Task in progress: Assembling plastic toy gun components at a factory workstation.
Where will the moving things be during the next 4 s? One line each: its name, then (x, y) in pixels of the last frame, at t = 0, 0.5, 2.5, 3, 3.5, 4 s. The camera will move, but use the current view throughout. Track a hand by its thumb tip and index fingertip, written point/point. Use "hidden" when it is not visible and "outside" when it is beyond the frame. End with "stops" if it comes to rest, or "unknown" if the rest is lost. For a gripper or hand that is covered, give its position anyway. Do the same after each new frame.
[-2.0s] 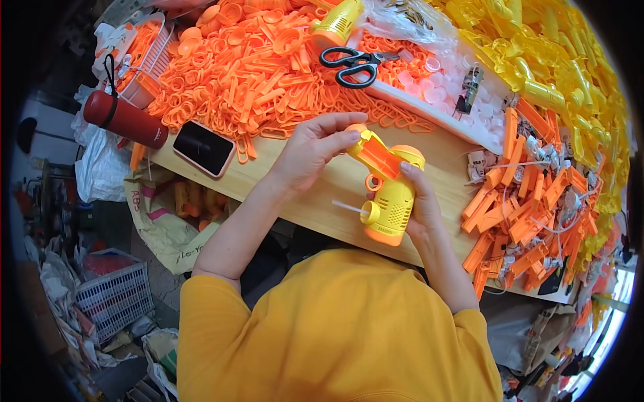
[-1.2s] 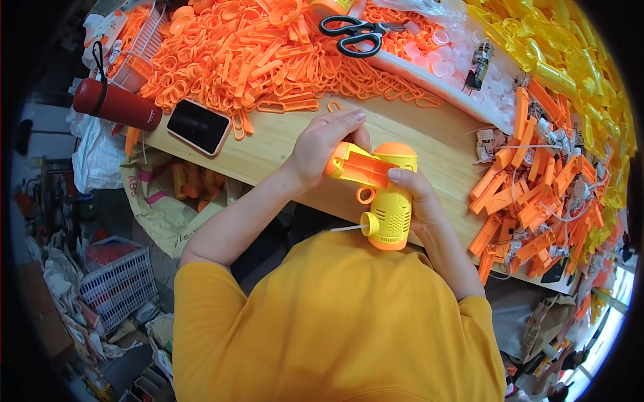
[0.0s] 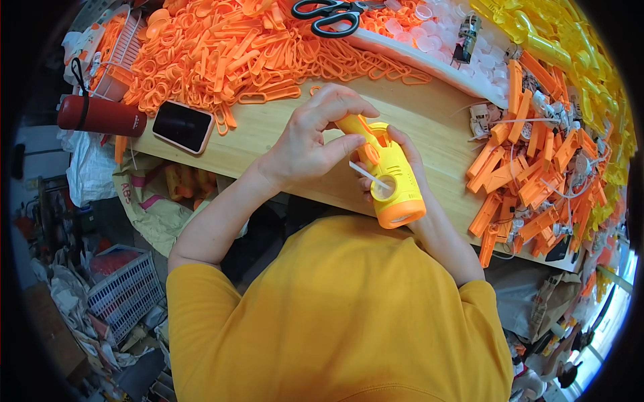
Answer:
yellow and orange toy gun: (390, 176) (374, 117) (410, 157) (406, 156) (413, 146) (419, 148)
orange plastic ring: hidden hidden (332, 99) (374, 104) (405, 118) (410, 122)
left hand: (356, 141)/(371, 114) (317, 114)/(310, 87) (316, 86)/(334, 85) (362, 102)/(360, 95) (397, 125)/(403, 109) (432, 196)/(415, 111)
right hand: (395, 121)/(359, 142) (407, 123)/(391, 108) (401, 161)/(418, 125) (395, 161)/(416, 127) (385, 163)/(417, 121) (388, 165)/(435, 119)

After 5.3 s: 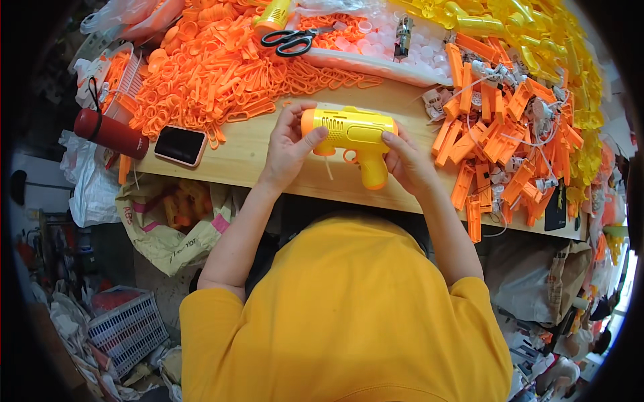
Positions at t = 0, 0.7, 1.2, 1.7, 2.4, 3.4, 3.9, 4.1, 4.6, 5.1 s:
yellow and orange toy gun: (352, 133) (322, 140) (343, 131) (335, 119) (329, 112) (352, 101) (358, 93) (350, 90) (349, 122) (340, 90)
orange oval clip: hidden hidden hidden (227, 56) (309, 102) (333, 91) (343, 76) (339, 69) (355, 97) (344, 68)
left hand: (324, 128)/(315, 104) (286, 133)/(283, 106) (247, 71)/(242, 67) (230, 65)/(225, 58) (304, 106)/(310, 99) (345, 135)/(322, 85) (341, 120)/(333, 72) (332, 115)/(327, 67) (336, 135)/(348, 90) (325, 95)/(331, 65)
right hand: (385, 132)/(371, 117) (362, 114)/(336, 123) (363, 117)/(321, 127) (336, 118)/(343, 104) (336, 114)/(353, 89) (365, 93)/(375, 90) (382, 96)/(385, 93) (371, 112)/(409, 73) (356, 152)/(365, 90) (358, 131)/(371, 63)

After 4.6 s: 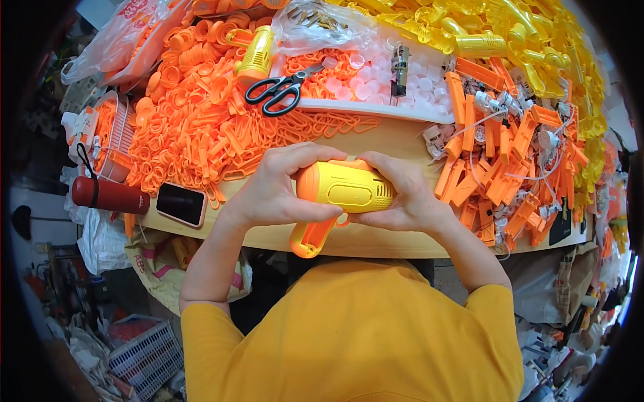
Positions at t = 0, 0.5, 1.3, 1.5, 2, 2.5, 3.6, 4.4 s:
yellow and orange toy gun: (345, 189) (334, 157) outside outside outside stops
orange oval clip: (349, 164) (335, 130) hidden hidden hidden hidden hidden hidden
yellow gun shell half: hidden hidden hidden hidden hidden (429, 18) (347, 198) (331, 185)
yellow gun shell half: (480, 45) (480, 45) (480, 45) (480, 45) (471, 45) (459, 43) (417, 177) (401, 177)
left hand: (333, 212)/(342, 159) (317, 168)/(320, 126) outside outside outside (422, 28)/(426, 11) (347, 205)/(350, 172) (343, 205)/(346, 167)
right hand: (355, 218)/(360, 155) (355, 198)/(364, 122) (411, 136)/(413, 115) (441, 80)/(444, 64) (488, 65)/(485, 39) (463, 42)/(455, 21) (430, 202)/(428, 194) (530, 154)/(536, 142)

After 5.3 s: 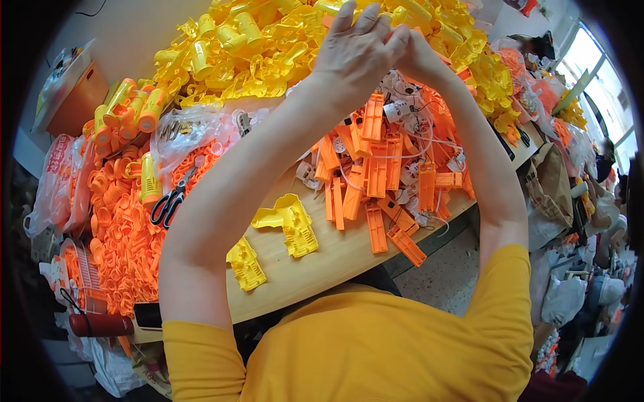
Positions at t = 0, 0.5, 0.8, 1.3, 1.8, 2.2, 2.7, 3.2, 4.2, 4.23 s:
orange battery holder with wired motor: hidden (343, 51) (304, 13) (251, 80) (249, 61) (249, 73) (236, 92) (251, 99) (220, 151) (220, 152)
orange battery holder with wired motor: (400, 80) (404, 79) (377, 29) (313, 50) (297, 103) (281, 119) (271, 143) stops
orange battery holder with wired motor: hidden hidden hidden hidden hidden (330, 75) (327, 76) (339, 94) (328, 129) (327, 129)
left hand: (381, 46)/(394, 23) (346, 56)/(342, 48) (315, 21)/(307, 13) (276, 61)/(274, 57) (260, 30)/(264, 33) (271, 54)/(263, 49) (259, 69)/(251, 65) (276, 86)/(276, 73) (260, 109)/(262, 110) (260, 109)/(262, 110)
right hand: (368, 58)/(367, 42) (397, 88)/(404, 67) (368, 39)/(375, 18) (302, 63)/(300, 37) (294, 114)/(300, 94) (268, 129)/(278, 104) (333, 99)/(339, 83) (301, 61)/(301, 58) (299, 94)/(302, 88) (297, 96)/(300, 90)

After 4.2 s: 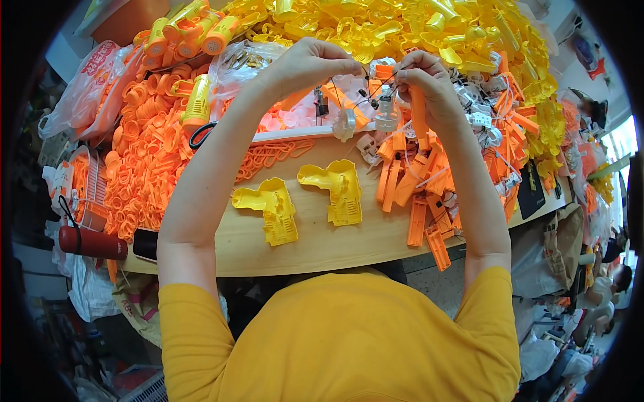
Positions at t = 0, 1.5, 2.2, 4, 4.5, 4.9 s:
orange battery holder with wired motor: (299, 93) (247, 99) (253, 138) (302, 252) (299, 259) (282, 250)
orange battery holder with wired motor: (419, 113) (393, 62) (401, 77) stops
left hand: (359, 68)/(357, 70) (262, 46)/(269, 50) (307, 96)/(307, 100) (310, 223)/(327, 230) (320, 238)/(321, 244) (304, 227)/(304, 233)
right hand: (400, 71)/(404, 67) (394, 18)/(386, 22) (305, 187)/(326, 143) (348, 160)/(369, 120) (333, 169)/(340, 140) (318, 195)/(309, 199)

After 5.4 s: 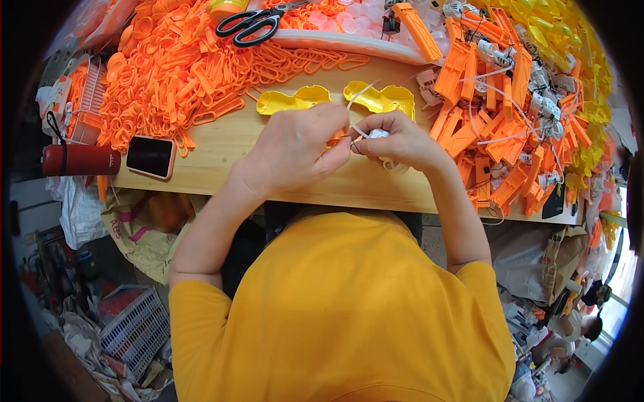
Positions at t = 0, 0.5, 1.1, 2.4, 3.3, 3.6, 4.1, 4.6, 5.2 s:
orange battery holder with wired motor: (335, 137) (334, 111) (326, 137) (286, 168) (273, 173) (273, 172) (268, 168) (299, 153) (296, 162)
left hand: (343, 142)/(339, 130) (339, 125)/(339, 102) (352, 138)/(354, 125) (329, 145)/(325, 142) (327, 152)/(327, 149) (328, 152)/(329, 146) (327, 155)/(325, 152) (323, 147)/(321, 142) (324, 152)/(322, 148)
right hand: (355, 142)/(352, 144) (347, 142)/(344, 146) (366, 128)/(359, 129) (366, 122)/(357, 108) unknown

